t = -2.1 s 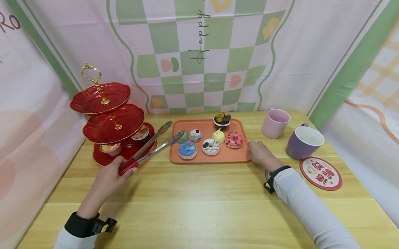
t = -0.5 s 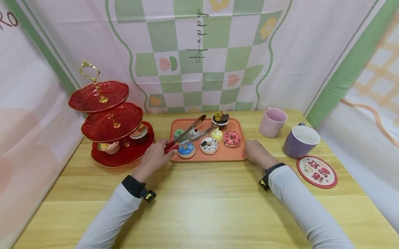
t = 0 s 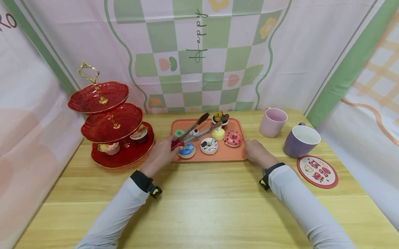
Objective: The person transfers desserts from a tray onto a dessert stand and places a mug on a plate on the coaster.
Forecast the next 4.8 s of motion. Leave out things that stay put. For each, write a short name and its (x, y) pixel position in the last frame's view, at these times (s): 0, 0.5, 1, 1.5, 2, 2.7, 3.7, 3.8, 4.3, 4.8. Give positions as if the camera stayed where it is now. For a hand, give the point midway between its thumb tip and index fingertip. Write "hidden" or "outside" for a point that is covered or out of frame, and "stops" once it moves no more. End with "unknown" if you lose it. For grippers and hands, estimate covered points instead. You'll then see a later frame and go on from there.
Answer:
metal tongs with red handle: (195, 131) (200, 129) (201, 128) (201, 129) (198, 127) (190, 128) (178, 133) (176, 134) (169, 137) (159, 142)
chocolate cupcake with yellow topping: (220, 120) (220, 120) (218, 118) (217, 119) (215, 118) (207, 117) (199, 120) (198, 120) (192, 119) (183, 122)
left hand: (186, 146) (189, 143) (191, 141) (190, 141) (187, 142) (179, 144) (167, 151) (165, 152) (157, 156) (147, 163)

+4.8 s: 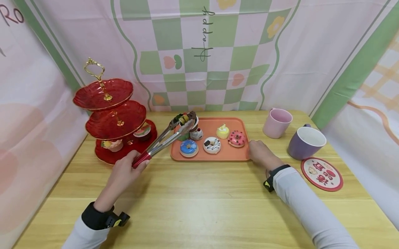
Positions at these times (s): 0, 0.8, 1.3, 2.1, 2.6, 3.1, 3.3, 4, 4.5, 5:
metal tongs with red handle: (162, 140) (142, 152) (131, 157) (115, 164) (106, 169) (103, 171) (103, 170) (99, 172) (99, 174) (112, 169)
chocolate cupcake with yellow topping: (188, 121) (168, 130) (160, 133) (146, 136) (136, 141) (131, 144) stops
left hand: (151, 161) (131, 173) (120, 177) (100, 188) (91, 194) (87, 193) (88, 193) (83, 196) (83, 200) (96, 195)

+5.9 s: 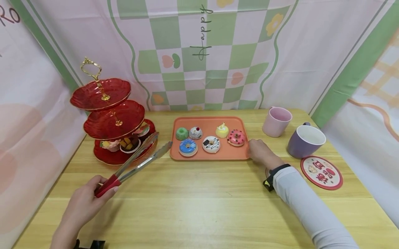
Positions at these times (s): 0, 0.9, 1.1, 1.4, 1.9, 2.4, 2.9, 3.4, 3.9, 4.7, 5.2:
metal tongs with red handle: (132, 164) (154, 162) (157, 162) (158, 163) (161, 165) (161, 165) (159, 162) (148, 155) (136, 152) (125, 145) (118, 139)
blue frosted donut: (188, 147) (188, 147) (188, 147) (188, 147) (188, 147) (188, 147) (187, 142) (175, 133) (164, 126) (154, 113) (145, 108)
left hand: (119, 187) (140, 181) (143, 182) (145, 183) (148, 183) (148, 184) (146, 180) (134, 174) (124, 172) (113, 166) (106, 161)

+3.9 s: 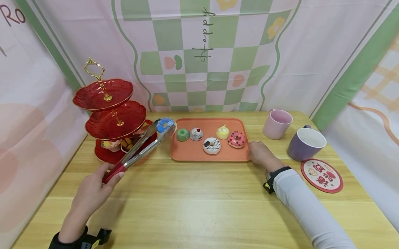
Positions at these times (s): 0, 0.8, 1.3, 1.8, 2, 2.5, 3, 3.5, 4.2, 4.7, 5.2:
metal tongs with red handle: (137, 152) (126, 145) (119, 139) (112, 137) (110, 138) (112, 136) (114, 135) (113, 134) (113, 135) (118, 134) (129, 138)
blue frosted donut: (165, 127) (156, 113) (147, 108) (136, 106) (132, 108) (132, 109) (134, 111) (135, 112) stops
left hand: (125, 172) (114, 166) (107, 161) (100, 160) (98, 161) (100, 161) (101, 159) (100, 160) (99, 162) (104, 159) (115, 160)

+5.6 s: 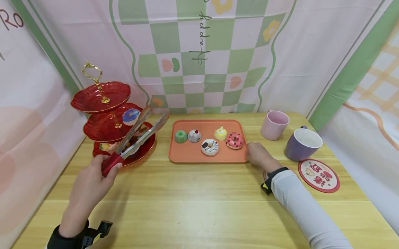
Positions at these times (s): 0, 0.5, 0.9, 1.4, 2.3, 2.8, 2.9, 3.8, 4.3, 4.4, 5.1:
metal tongs with red handle: (135, 139) (143, 146) (154, 151) (164, 156) (177, 161) (183, 161) (183, 161) (183, 161) (176, 156) (174, 156) (160, 156)
white donut with chocolate drizzle: (209, 147) (209, 147) (209, 147) (209, 147) (209, 147) (209, 147) (209, 147) (209, 146) (204, 142) (202, 141) (190, 136)
left hand: (120, 164) (129, 168) (138, 172) (147, 176) (162, 178) (168, 177) (169, 177) (169, 177) (162, 176) (160, 176) (145, 176)

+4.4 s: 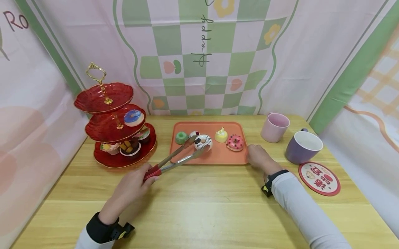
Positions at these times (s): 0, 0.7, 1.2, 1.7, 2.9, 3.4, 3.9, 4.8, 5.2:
metal tongs with red handle: (175, 157) (161, 156) (149, 154) (141, 153) (109, 153) (96, 155) (83, 157) (68, 161) (68, 159)
white donut with chocolate drizzle: (203, 142) (191, 137) (179, 133) (172, 130) (142, 121) (130, 120) (118, 122) (103, 125) (104, 126)
left hand: (161, 177) (146, 176) (133, 176) (126, 176) (92, 179) (79, 183) (66, 185) (44, 187) (44, 187)

